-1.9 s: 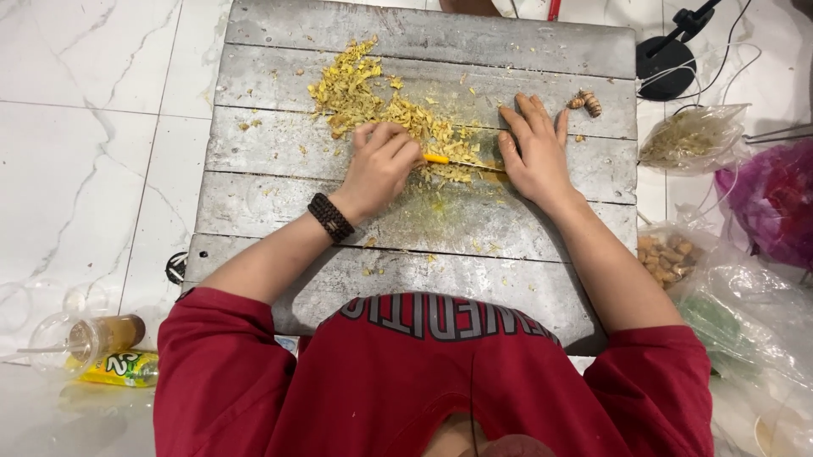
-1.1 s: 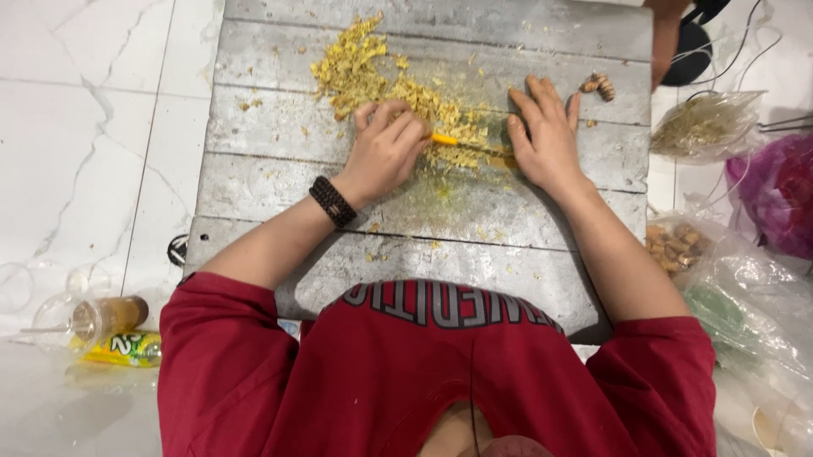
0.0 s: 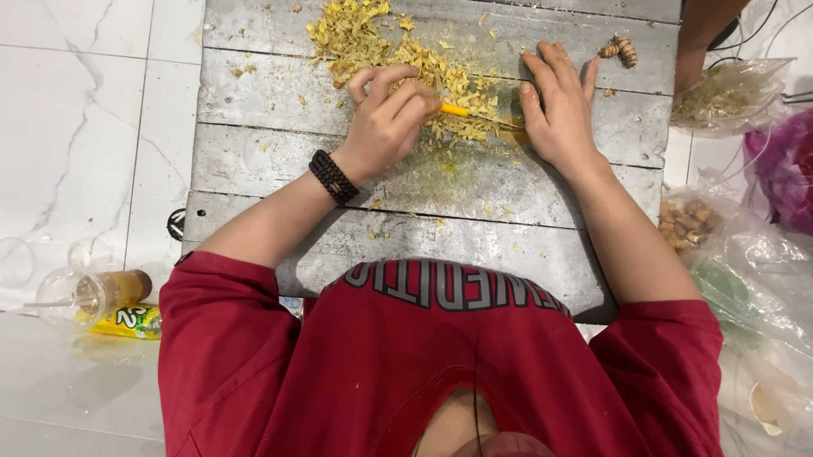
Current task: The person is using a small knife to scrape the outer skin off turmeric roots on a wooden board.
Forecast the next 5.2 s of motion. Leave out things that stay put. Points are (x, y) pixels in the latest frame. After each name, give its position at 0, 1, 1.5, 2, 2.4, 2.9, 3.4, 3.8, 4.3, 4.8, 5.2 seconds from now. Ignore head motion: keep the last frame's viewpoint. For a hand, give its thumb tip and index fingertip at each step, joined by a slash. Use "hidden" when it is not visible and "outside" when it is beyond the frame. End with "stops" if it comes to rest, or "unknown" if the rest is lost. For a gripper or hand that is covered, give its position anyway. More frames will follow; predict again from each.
small knife with yellow handle: (459, 112) (455, 112) (457, 112) (464, 106) (476, 96) (478, 97) (472, 101) (477, 97) (484, 88) (479, 88) (461, 102)
left hand: (440, 103)/(438, 108) (438, 107)/(430, 106) (435, 99)/(434, 105) (452, 96)/(449, 86) (462, 77)/(456, 78) (463, 77)/(460, 80) (460, 95)/(453, 87) (463, 78)/(457, 76) (476, 78)/(469, 80) (467, 69)/(461, 73) (458, 102)/(444, 81)

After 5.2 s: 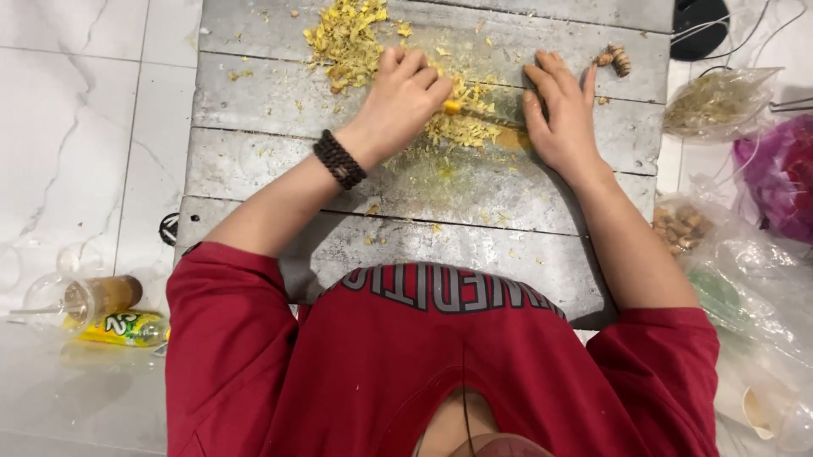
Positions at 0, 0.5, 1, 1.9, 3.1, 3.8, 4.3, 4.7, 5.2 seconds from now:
small knife with yellow handle: (457, 108) (463, 96) (462, 106) (456, 135) (453, 116) stops
left hand: (454, 108)/(441, 88) (456, 85)/(445, 75) (459, 103)/(449, 89) (441, 121)/(439, 115) (438, 98)/(433, 101) (439, 109)/(437, 103) (458, 102)/(443, 103) (442, 110)/(439, 106) (446, 110)/(443, 103)

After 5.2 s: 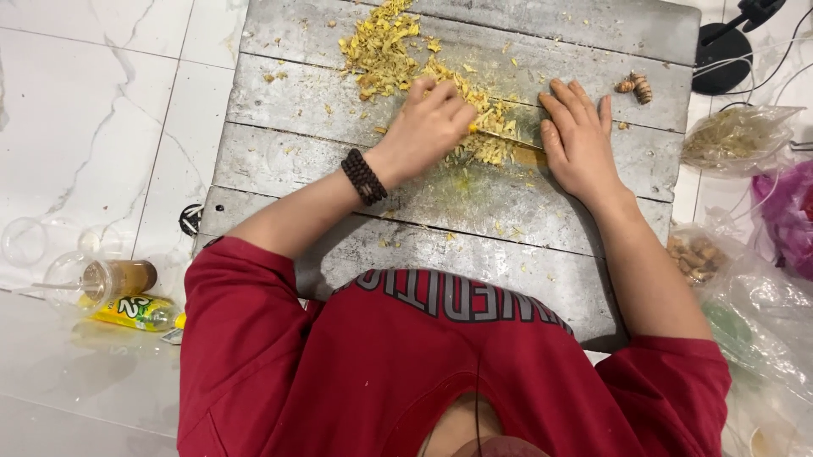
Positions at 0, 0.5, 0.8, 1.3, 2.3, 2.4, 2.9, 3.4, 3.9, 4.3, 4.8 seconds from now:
small knife with yellow handle: (475, 129) (480, 133) (471, 133) (474, 123) (484, 125) (472, 130) (472, 142) (470, 146) (476, 135) stops
left hand: (467, 124)/(465, 118) (478, 121)/(469, 123) (464, 125)/(461, 118) (471, 113)/(468, 105) (482, 110)/(475, 114) (466, 123)/(465, 118) (463, 137)/(458, 131) (447, 139)/(453, 130) (468, 120)/(463, 125) (463, 123)/(455, 124) (468, 128)/(458, 122)

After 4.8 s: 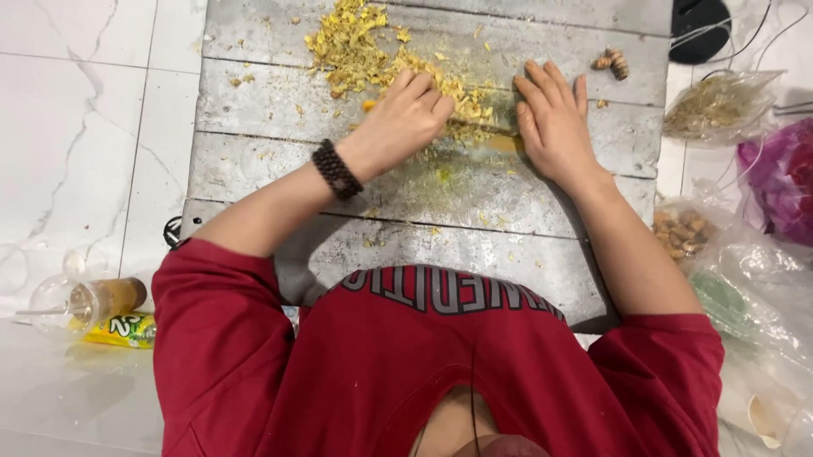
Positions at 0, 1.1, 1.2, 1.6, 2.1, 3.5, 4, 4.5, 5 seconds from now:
left hand: (444, 115)/(434, 108) (408, 111)/(425, 105) (407, 114)/(422, 111) (409, 113)/(425, 112) (425, 98)/(426, 96) (432, 101)/(419, 102) (423, 95)/(416, 106) (431, 96)/(418, 104) (434, 102)/(423, 103)
right hand: (520, 107)/(518, 79) (515, 112)/(516, 80) (521, 108)/(516, 81) (519, 109)/(517, 81) (521, 104)/(520, 91) (511, 125)/(522, 128) stops

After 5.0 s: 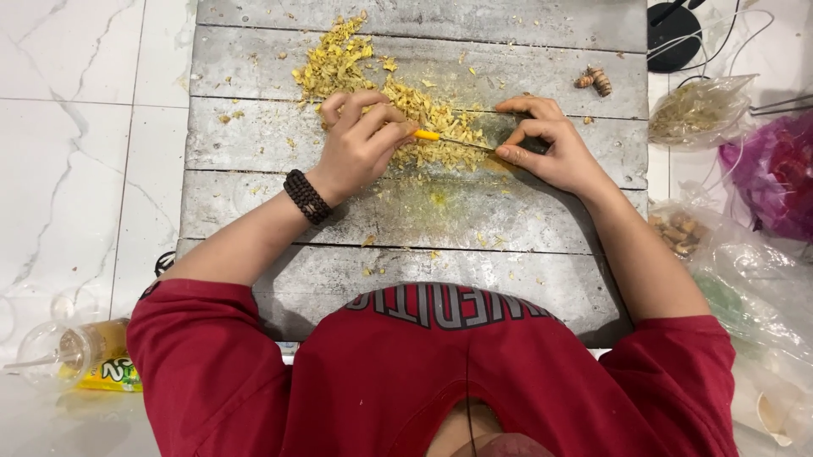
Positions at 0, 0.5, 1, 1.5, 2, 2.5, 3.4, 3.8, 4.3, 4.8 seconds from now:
small knife with yellow handle: (432, 136) (430, 139) (428, 134) (427, 132) (425, 129) (430, 132) (414, 124) (433, 138) (437, 139) (440, 135)
left hand: (418, 130)/(408, 131) (412, 128)/(405, 135) (413, 123)/(403, 128) (410, 122)/(402, 127) (411, 121)/(402, 123) (418, 123)/(402, 127) (395, 125)/(392, 124) (403, 127)/(406, 126) (423, 135)/(418, 129) (428, 130)/(418, 129)
right hand: (492, 153)/(502, 150) (494, 155)/(501, 152) (495, 154)/(501, 151) (498, 151)/(503, 148) (499, 156)/(502, 149) (499, 157)/(499, 149) (531, 112)/(524, 105) (528, 114)/(523, 102) (514, 126)/(511, 103) (520, 123)/(519, 96)

